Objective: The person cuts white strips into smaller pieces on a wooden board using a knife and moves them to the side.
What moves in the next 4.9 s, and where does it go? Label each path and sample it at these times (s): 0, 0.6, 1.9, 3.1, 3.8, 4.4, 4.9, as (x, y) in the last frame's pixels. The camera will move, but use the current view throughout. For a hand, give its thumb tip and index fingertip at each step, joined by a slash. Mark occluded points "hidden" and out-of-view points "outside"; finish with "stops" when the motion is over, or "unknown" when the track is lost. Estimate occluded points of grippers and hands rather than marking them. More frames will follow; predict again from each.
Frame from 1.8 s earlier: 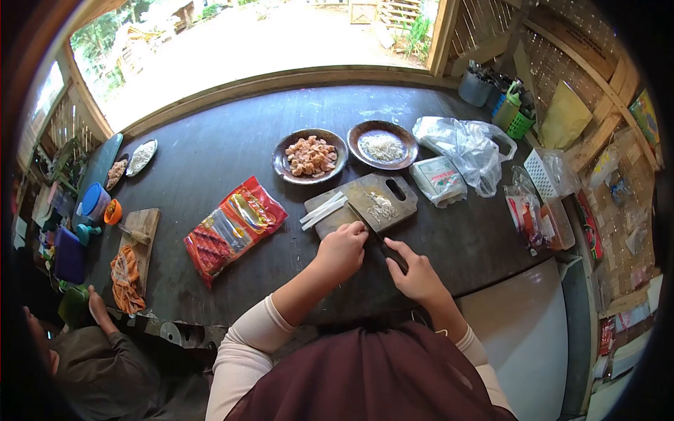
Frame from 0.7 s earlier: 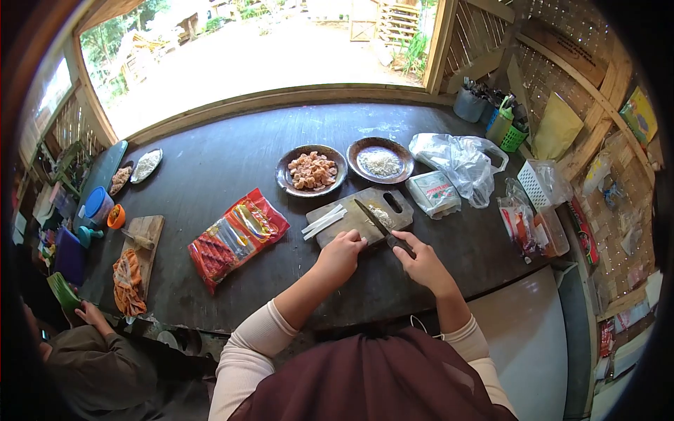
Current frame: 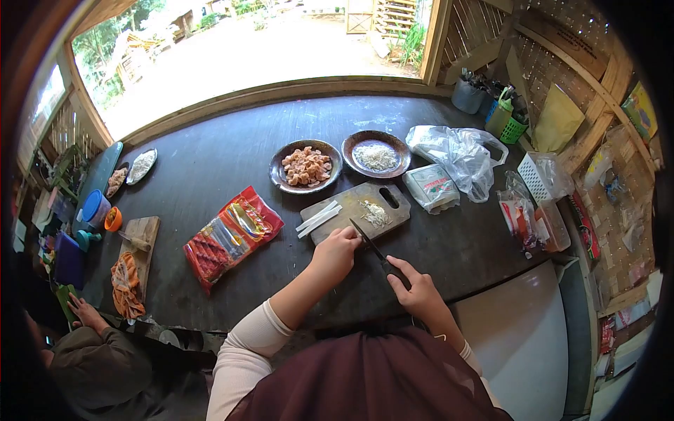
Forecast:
black-handled kitchen knife: (377, 253) (375, 249) (367, 242) (368, 244) (367, 241) (373, 250) (373, 247)
right hand: (392, 278)/(391, 257) (389, 274)/(388, 253) (381, 268)/(381, 247) (380, 268)/(380, 246) (380, 267)/(380, 245) (385, 275)/(385, 255) (386, 271)/(385, 250)

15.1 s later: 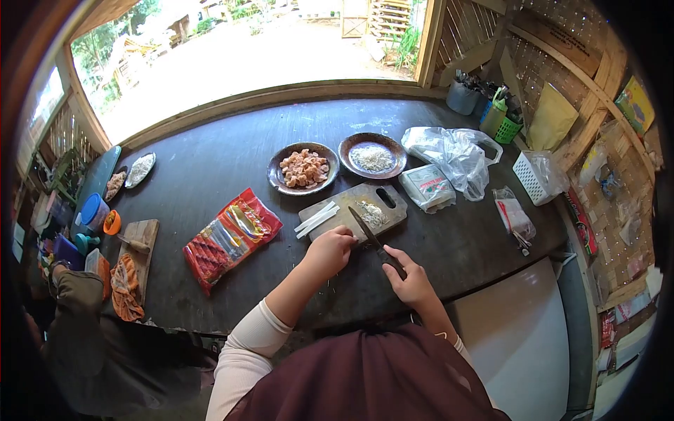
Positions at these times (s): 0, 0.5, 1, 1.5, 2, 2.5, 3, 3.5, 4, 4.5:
black-handled kitchen knife: (375, 242) (370, 249) (370, 249) (368, 248) (369, 249) (372, 252) (370, 248) (372, 250) (371, 247) (369, 221)
right hand: (386, 268)/(387, 248) (383, 275)/(383, 255) (381, 271)/(381, 250) (379, 272)/(380, 250) (380, 274)/(381, 254) (387, 277)/(386, 257) (384, 273)/(383, 253) (386, 275)/(384, 255) (386, 272)/(384, 251) (384, 242)/(383, 222)

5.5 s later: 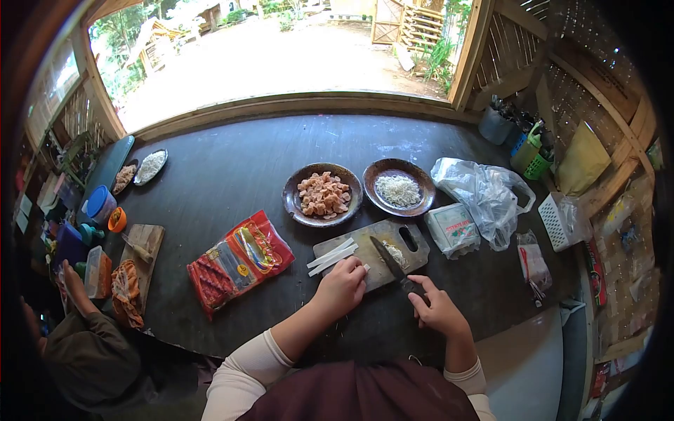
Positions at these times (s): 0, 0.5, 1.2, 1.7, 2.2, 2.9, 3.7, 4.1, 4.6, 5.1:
left hand: (364, 281)/(365, 273) (362, 280)/(367, 273) (369, 279)/(375, 273) (367, 282)/(378, 265) (367, 282)/(377, 264) (366, 283)/(375, 268) stops
right hand: (411, 299)/(409, 281) (410, 303)/(411, 285) (404, 299)/(397, 270) (405, 296)/(396, 269) (406, 296)/(396, 271) stops

